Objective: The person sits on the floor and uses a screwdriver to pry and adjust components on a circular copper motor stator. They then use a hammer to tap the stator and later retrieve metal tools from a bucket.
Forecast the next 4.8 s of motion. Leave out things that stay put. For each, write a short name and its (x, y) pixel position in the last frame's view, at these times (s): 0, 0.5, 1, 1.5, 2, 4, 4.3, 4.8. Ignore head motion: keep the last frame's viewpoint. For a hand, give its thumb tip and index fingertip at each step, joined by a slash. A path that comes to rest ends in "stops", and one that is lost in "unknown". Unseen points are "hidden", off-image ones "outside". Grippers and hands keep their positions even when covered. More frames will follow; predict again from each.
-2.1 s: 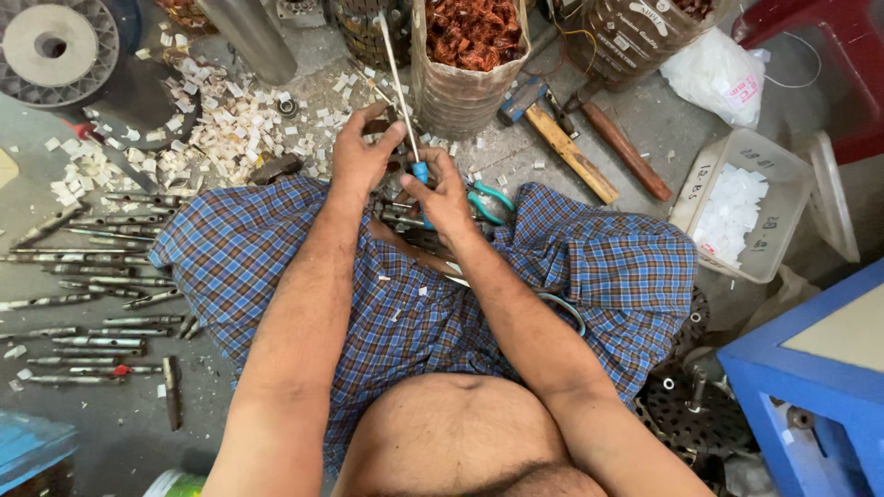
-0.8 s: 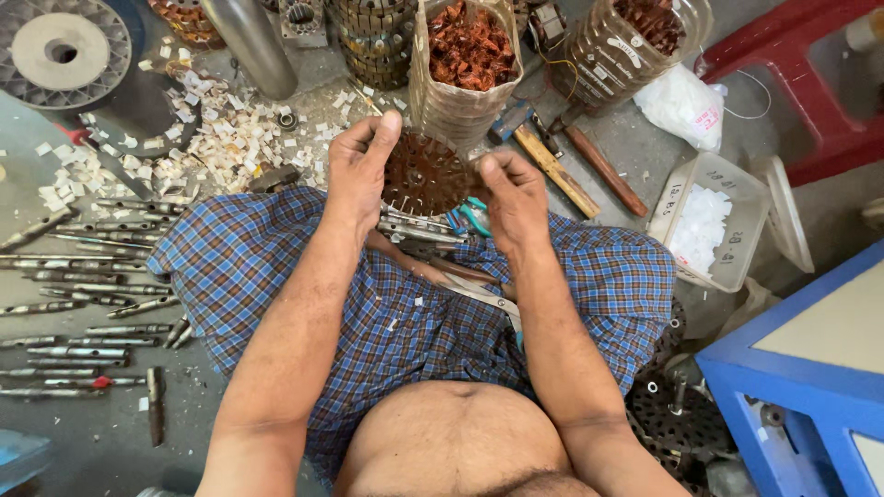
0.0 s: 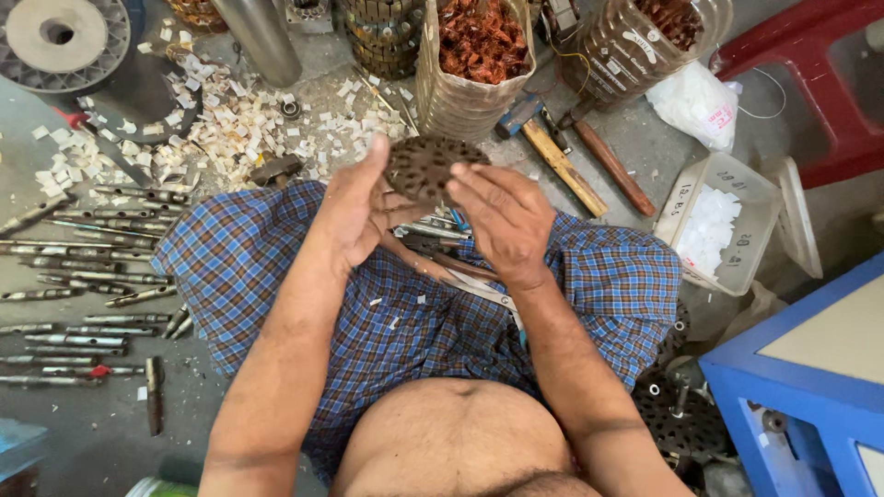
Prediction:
round slotted motor stator: (434, 168) (430, 177) (430, 182) (368, 168) (303, 152) (358, 223) (369, 205) (394, 192)
blue-headed hammer with light wooden handle: (550, 153) (550, 153) (550, 153) (548, 149) (567, 167) stops
plastic container of copper wire scrap: (474, 65) (474, 65) (474, 65) (474, 65) (467, 65) hidden hidden (271, 92)
left hand: (380, 146)/(404, 161) (402, 168)/(409, 151) (423, 201)/(411, 145) (372, 170)/(356, 150) (294, 146)/(274, 135) (380, 206)/(374, 182) (372, 208)/(367, 182) (394, 190)/(372, 167)
right hand: (453, 197)/(450, 182) (470, 202)/(482, 162) (471, 203)/(482, 171) (536, 189)/(544, 158) (462, 130)/(516, 60) outside outside (675, 492)/outside

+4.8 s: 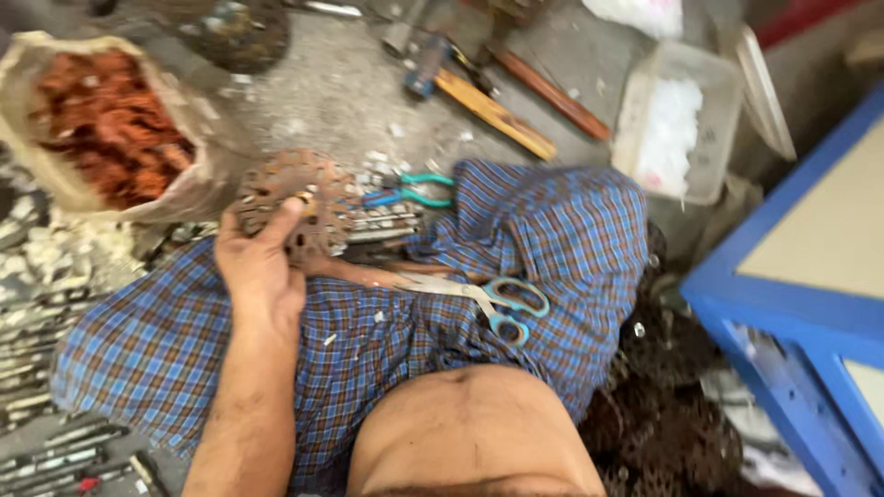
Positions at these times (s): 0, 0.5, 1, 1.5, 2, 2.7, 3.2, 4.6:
round slotted motor stator: (297, 204) (304, 135) (321, 84) (320, 70) (320, 75) (313, 59) (319, 67) (318, 69)
blue-headed hammer with light wooden handle: (478, 105) (439, 76) (447, 75) (374, 27) (341, 62) (332, 37) (332, 38) (446, 105)
left hand: (294, 205)/(260, 185) (273, 121)/(262, 120) (351, 122)/(279, 68) (361, 119)/(263, 38) (359, 116)/(264, 41) (355, 113)/(264, 37) (357, 115)/(267, 43) (354, 106)/(280, 30)
right hand: (675, 388)/(693, 383) (460, 122)/(450, 74) (462, 108)/(456, 58) (379, 60)/(383, 32) (365, 79)/(359, 35) (353, 73)/(345, 23) (350, 81)/(340, 35) (437, 123)/(433, 79)

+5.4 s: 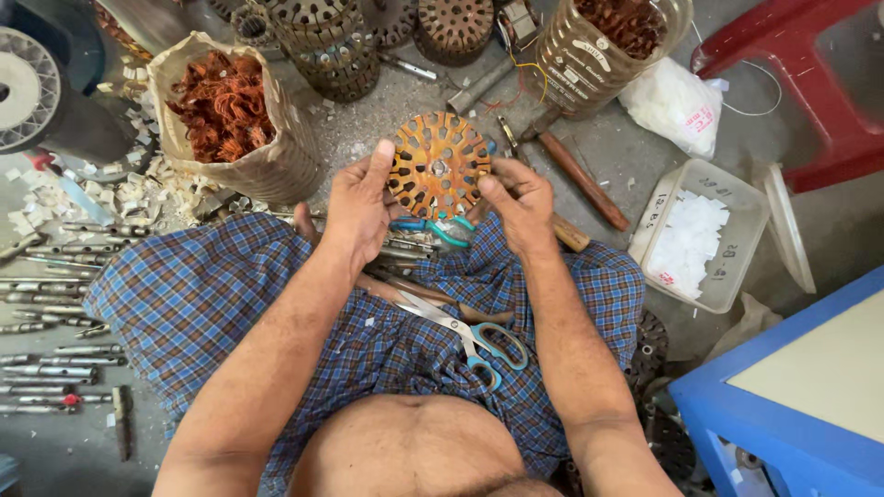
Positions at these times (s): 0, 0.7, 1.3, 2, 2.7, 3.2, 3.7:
round slotted motor stator: (438, 166) (399, 134) (406, 134) (397, 137) (403, 130) (399, 131) (409, 134)
blue-headed hammer with light wooden handle: (558, 228) (513, 193) (489, 166) (415, 118) (444, 109) (431, 136) (516, 193)
left hand: (384, 145)/(411, 157) (368, 131)/(373, 131) (380, 163)/(377, 116) (412, 170)/(403, 147) (412, 169)/(397, 141) (410, 164)/(380, 126) (398, 153)/(384, 124)
right hand: (486, 181)/(482, 162) (488, 200)/(496, 161) (475, 172)/(480, 144) (414, 133)/(410, 101) (441, 120)/(440, 87) (426, 143)/(426, 115) (489, 192)/(485, 161)

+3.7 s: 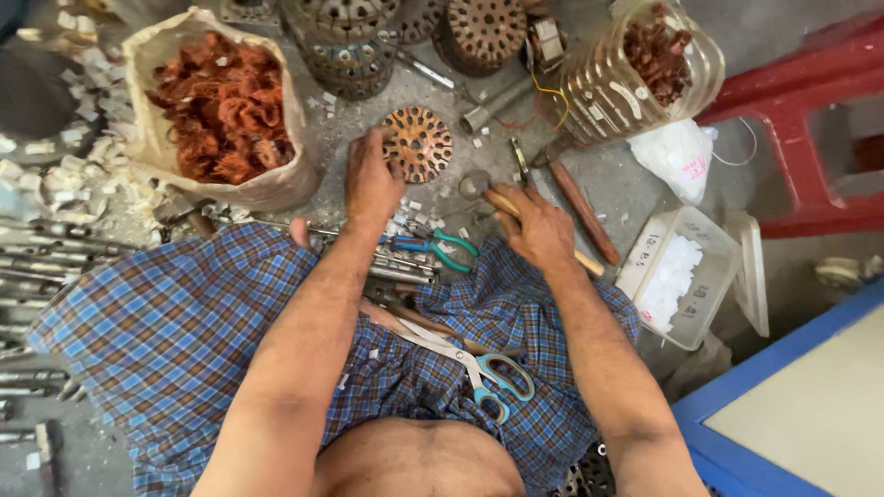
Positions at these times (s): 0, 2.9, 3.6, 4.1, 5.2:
blue-headed hammer with light wooden handle: (521, 218) (527, 236) stops
yellowish plastic bucket: hidden outside (434, 220) (415, 226) (430, 216)
bunch of yellow-handled pliers and files: hidden hidden (420, 199) (391, 210) (544, 181)
left hand: (398, 162)/(387, 129) (438, 184)/(396, 121) (318, 173)/(361, 160) (306, 181)/(348, 168) (368, 219)/(345, 139)
right hand: (495, 216)/(495, 183) outside (450, 303)/(440, 286) (376, 260)/(416, 157) (537, 199)/(555, 168)

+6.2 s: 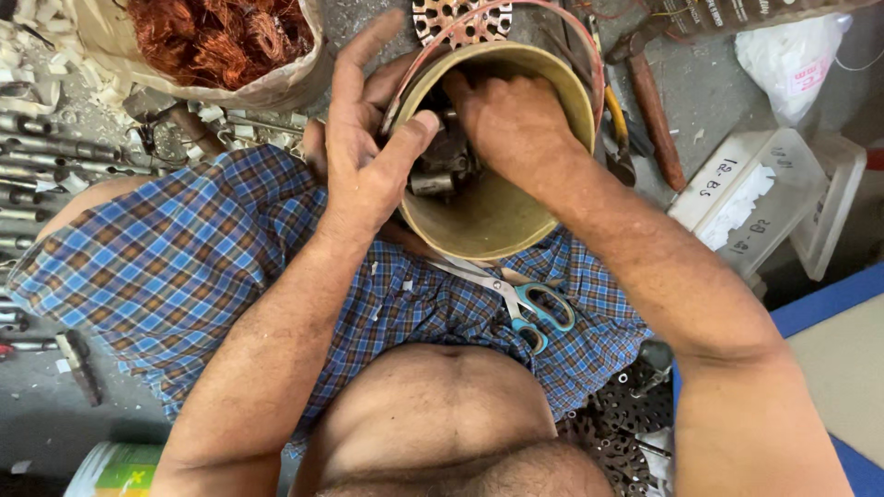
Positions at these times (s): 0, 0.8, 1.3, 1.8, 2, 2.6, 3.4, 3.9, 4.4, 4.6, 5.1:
yellowish plastic bucket: (495, 152) (487, 121) (487, 121) (487, 121) (487, 121) (502, 144) (513, 173) (506, 170) (492, 112) stops
steel shaft with holes: hidden (525, 194) (495, 211) (348, 201) (344, 148) (387, 164) (399, 181) (395, 175) (402, 178) hidden hidden
metal disc with square stem: (446, 128) (446, 128) (446, 128) (446, 128) (446, 128) (446, 128) (530, 176) (626, 207) (516, 157) (432, 158) (341, 163)
steel shaft with brassy end: hidden hidden hidden hidden hidden hidden (536, 132) (636, 180) (520, 108) (440, 77) (376, 163)
left hand: (427, 128)/(387, 38) (476, 156)/(478, 110) (479, 232)/(468, 199) (339, 144)/(359, 162) (414, 158)/(360, 128) (435, 179)/(410, 105) (440, 195)/(429, 133) (440, 183)/(427, 122) (460, 194)/(432, 97) (403, 188)/(413, 95) (325, 135)/(387, 131)
right hand: (472, 109)/(458, 81) (571, 211)/(590, 175) (572, 224)/(584, 196) (616, 135)/(618, 123) (567, 122)/(571, 98) (499, 173)/(479, 131) (534, 200)/(558, 169) (636, 227)/(655, 211) (539, 181)/(545, 153) (470, 211)/(483, 147) (482, 134)/(472, 105)

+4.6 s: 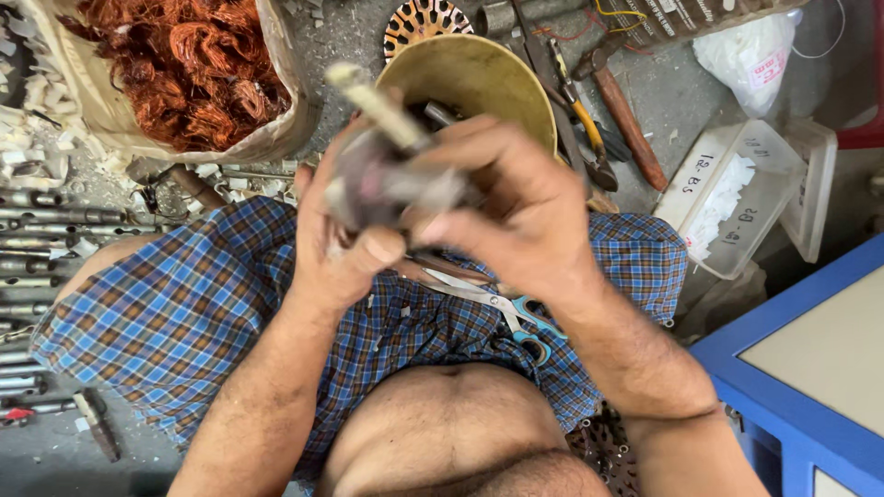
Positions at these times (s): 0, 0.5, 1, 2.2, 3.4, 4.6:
metal disc with square stem: (387, 185) (305, 191) (307, 180) (316, 197) (344, 216) (357, 183)
steel shaft with brassy end: (384, 113) (346, 195) (350, 187) (360, 199) (369, 205) (389, 188)
steel shaft with holes: hidden hidden hidden (449, 134) (559, 237) (568, 230)
left hand: (365, 215)/(372, 130) (294, 175)/(354, 164) (307, 165)/(358, 136) (326, 163)/(357, 133) (332, 164)/(383, 151) (281, 164)/(390, 146)
right hand: (427, 229)/(433, 170) (440, 157)/(428, 132) (445, 151)/(438, 144) (483, 129)/(469, 97) (607, 257)/(620, 224) (509, 240)/(519, 199)

